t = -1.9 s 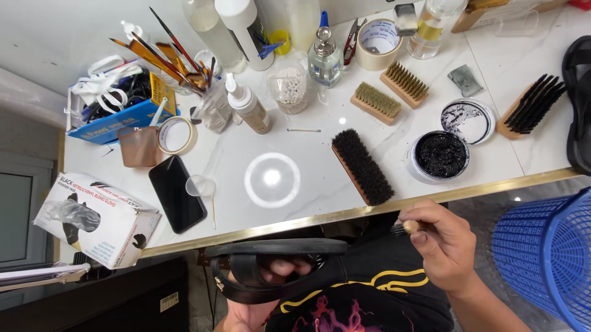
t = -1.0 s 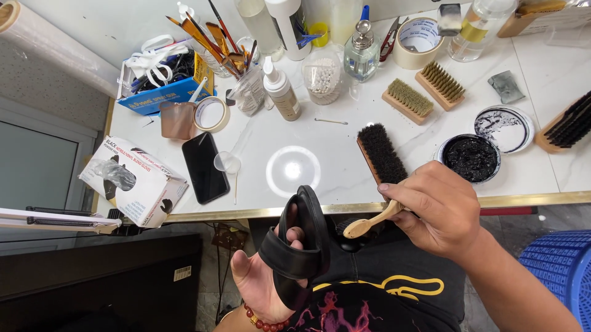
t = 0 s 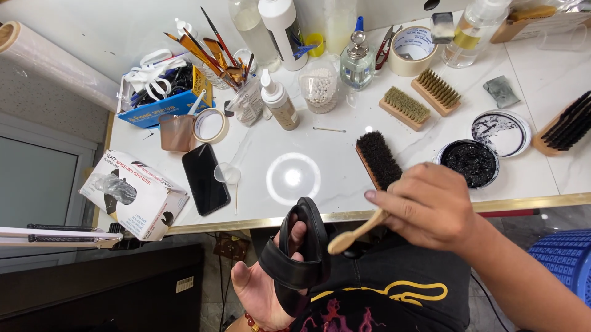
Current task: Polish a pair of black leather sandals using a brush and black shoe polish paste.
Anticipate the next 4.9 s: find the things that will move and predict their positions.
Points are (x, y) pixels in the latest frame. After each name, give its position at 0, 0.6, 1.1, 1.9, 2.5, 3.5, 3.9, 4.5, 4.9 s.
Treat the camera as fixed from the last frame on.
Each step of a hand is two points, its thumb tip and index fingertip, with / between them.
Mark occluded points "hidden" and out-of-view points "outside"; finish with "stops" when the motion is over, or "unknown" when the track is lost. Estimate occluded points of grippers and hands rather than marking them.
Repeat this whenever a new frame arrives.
black leather cross-strap sandal: (298, 255) (300, 254) (300, 257) (299, 251) (302, 247) (298, 234) (300, 229) stops
wooden toothbrush with black bristles: (365, 228) (371, 247) (371, 221) (373, 224) (378, 224) (369, 195) (369, 207) (369, 216) (362, 237)
left hand: (238, 265)/(294, 219) (237, 266)/(295, 217) (235, 266)/(296, 219) (227, 267)/(295, 216) (232, 262)/(299, 211) (228, 246)/(292, 204) (224, 237)/(296, 199) (219, 234)/(299, 195) (219, 234)/(300, 196)
right hand: (376, 221)/(367, 197) (386, 222)/(379, 199) (390, 199)/(384, 175) (384, 202)/(381, 185) (390, 200)/(388, 189) (388, 191)/(381, 175) (381, 194)/(382, 173) (387, 204)/(380, 188) (388, 208)/(378, 193)

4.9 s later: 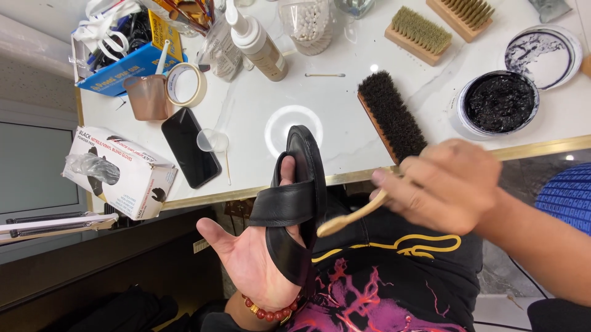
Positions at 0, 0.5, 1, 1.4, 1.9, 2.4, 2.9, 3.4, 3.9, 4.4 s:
black leather cross-strap sandal: (293, 205) (297, 222) (300, 230) (300, 218) (300, 224) (298, 227) (295, 203) (311, 223) stops
wooden toothbrush with black bristles: (362, 212) (377, 208) (376, 181) (374, 176) (379, 189) (378, 222) (434, 141) (457, 215) (427, 226) (432, 215)
left hand: (197, 222)/(289, 166) (206, 238)/(290, 182) (210, 239)/(296, 188) (217, 231)/(291, 189) (215, 236)/(296, 188) (214, 238)/(292, 187) (275, 204)/(297, 177) (292, 288)/(320, 224) (291, 299)/(297, 223) (306, 291)/(293, 211)
right hand: (393, 174)/(381, 159) (389, 187)/(387, 170) (393, 161)/(392, 139) (384, 166)/(388, 138) (388, 175)/(393, 146) (385, 204)/(387, 177) (433, 152)/(443, 113) (455, 217)/(461, 193) (424, 228)/(432, 197) (431, 213)/(439, 190)

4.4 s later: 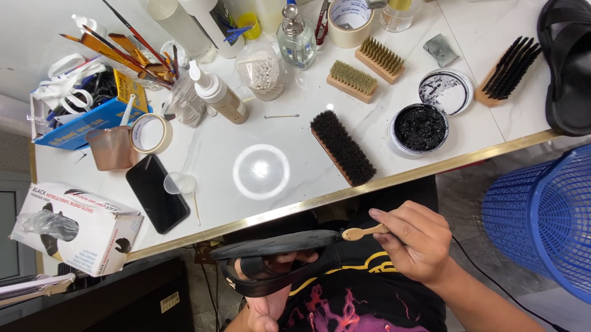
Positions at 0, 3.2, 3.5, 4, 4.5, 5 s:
black leather cross-strap sandal: (272, 257) (294, 251) (294, 253) (292, 253) stops
wooden toothbrush with black bristles: (371, 231) (477, 143) (464, 136) (495, 131) (492, 143) (430, 194)
left hand: (272, 321)/(253, 245) (350, 299)/(327, 255) (351, 300)/(320, 256) unknown
right hand: (370, 229)/(373, 208) (480, 157)/(484, 145) (480, 146)/(482, 135) (512, 140)/(515, 132) (500, 154)/(507, 143) (433, 200)/(436, 185)

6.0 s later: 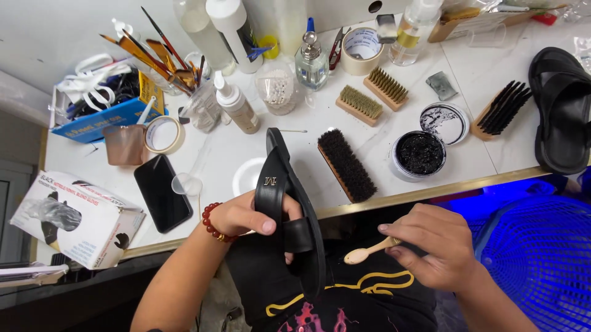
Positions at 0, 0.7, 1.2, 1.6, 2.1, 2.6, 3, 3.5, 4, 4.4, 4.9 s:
black leather cross-strap sandal: (292, 212) (298, 215) (298, 208) (298, 208) (300, 208) (300, 203) (298, 199) (293, 193) (289, 191) (280, 194) (272, 216)
wooden toothbrush with black bristles: (377, 247) (363, 255) (365, 225) (355, 267) (359, 251) (366, 235) (362, 267) (355, 273) (355, 269) (374, 236) (364, 220)
left hand: (269, 229)/(295, 235) (267, 225)/(300, 239) (269, 221)/(302, 237) (269, 221)/(301, 237) (270, 224)/(301, 241) (270, 215)/(304, 230) (266, 188)/(303, 212) (252, 178)/(296, 197) (241, 166)/(295, 186) (205, 149)/(277, 164) (195, 188)/(259, 186)
right hand: (386, 247)/(386, 224) (374, 234)/(374, 217) (374, 223)/(376, 208) (368, 238)/(368, 222) (369, 231)/(370, 215) (377, 228)/(374, 219) (376, 242)/(377, 233) (375, 240)/(376, 234) (376, 234)/(377, 229) (380, 222)/(384, 212) (369, 209)/(375, 192)

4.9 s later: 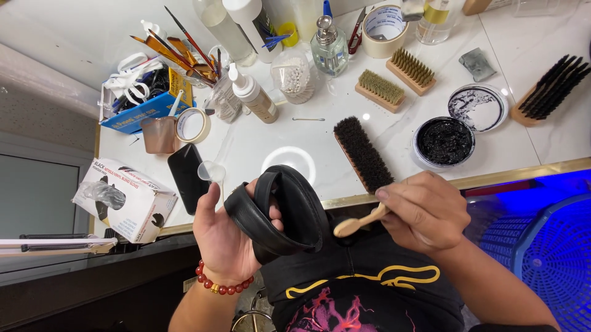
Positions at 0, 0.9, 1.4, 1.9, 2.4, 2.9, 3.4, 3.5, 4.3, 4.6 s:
black leather cross-strap sandal: (279, 212) (282, 233) (284, 234) (286, 235) (281, 230) (277, 226) (287, 224) (286, 224) stops
wooden toothbrush with black bristles: (368, 219) (359, 233) (365, 248) (360, 246) (361, 263) (364, 249) (365, 254) stops
left hand: (210, 185)/(266, 184) (217, 204)/(275, 200) (220, 203)/(280, 205) (224, 210)/(283, 214) (219, 202)/(277, 206) (210, 199)/(269, 196) (216, 200)/(276, 191) (217, 199)/(275, 189) (217, 200)/(273, 193) (217, 202)/(272, 195)
right hand: (373, 209)/(380, 191) (364, 217)/(370, 199) (366, 228)/(371, 212) (365, 224)/(368, 209) (368, 235)/(372, 223) (367, 224)/(378, 213) (364, 230)/(376, 218) (362, 231)/(372, 221) (365, 227)/(376, 220) (365, 225)/(376, 217)

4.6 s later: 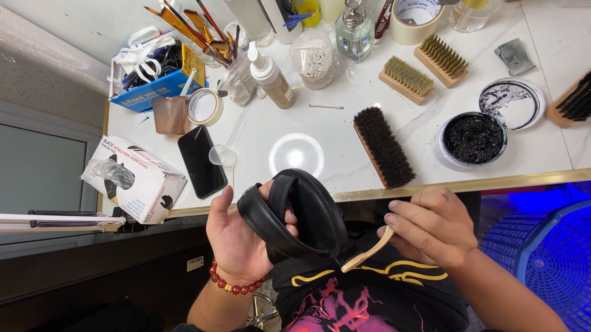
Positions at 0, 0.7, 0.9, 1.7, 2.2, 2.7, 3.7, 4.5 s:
black leather cross-strap sandal: (294, 216) (294, 220) (290, 217) (304, 222) (303, 222) (305, 225) (309, 234) (305, 230)
wooden toothbrush with black bristles: (376, 249) (371, 236) (367, 266) (363, 238) (363, 220) (363, 218) (366, 221) (359, 264)
left hand: (225, 187)/(283, 182) (238, 206)/(294, 213) (239, 216)/(293, 223) (263, 260)/(305, 267) (254, 266)/(299, 277) (256, 276)/(293, 282) (250, 293)/(288, 300) (260, 320)/(289, 294)
right hand: (381, 217)/(394, 209) (381, 226)/(385, 209) (377, 232)/(375, 215) (377, 221)/(377, 205) (379, 223)/(377, 209) (375, 227)/(373, 213) (379, 227)/(375, 212) (377, 247)/(377, 226)

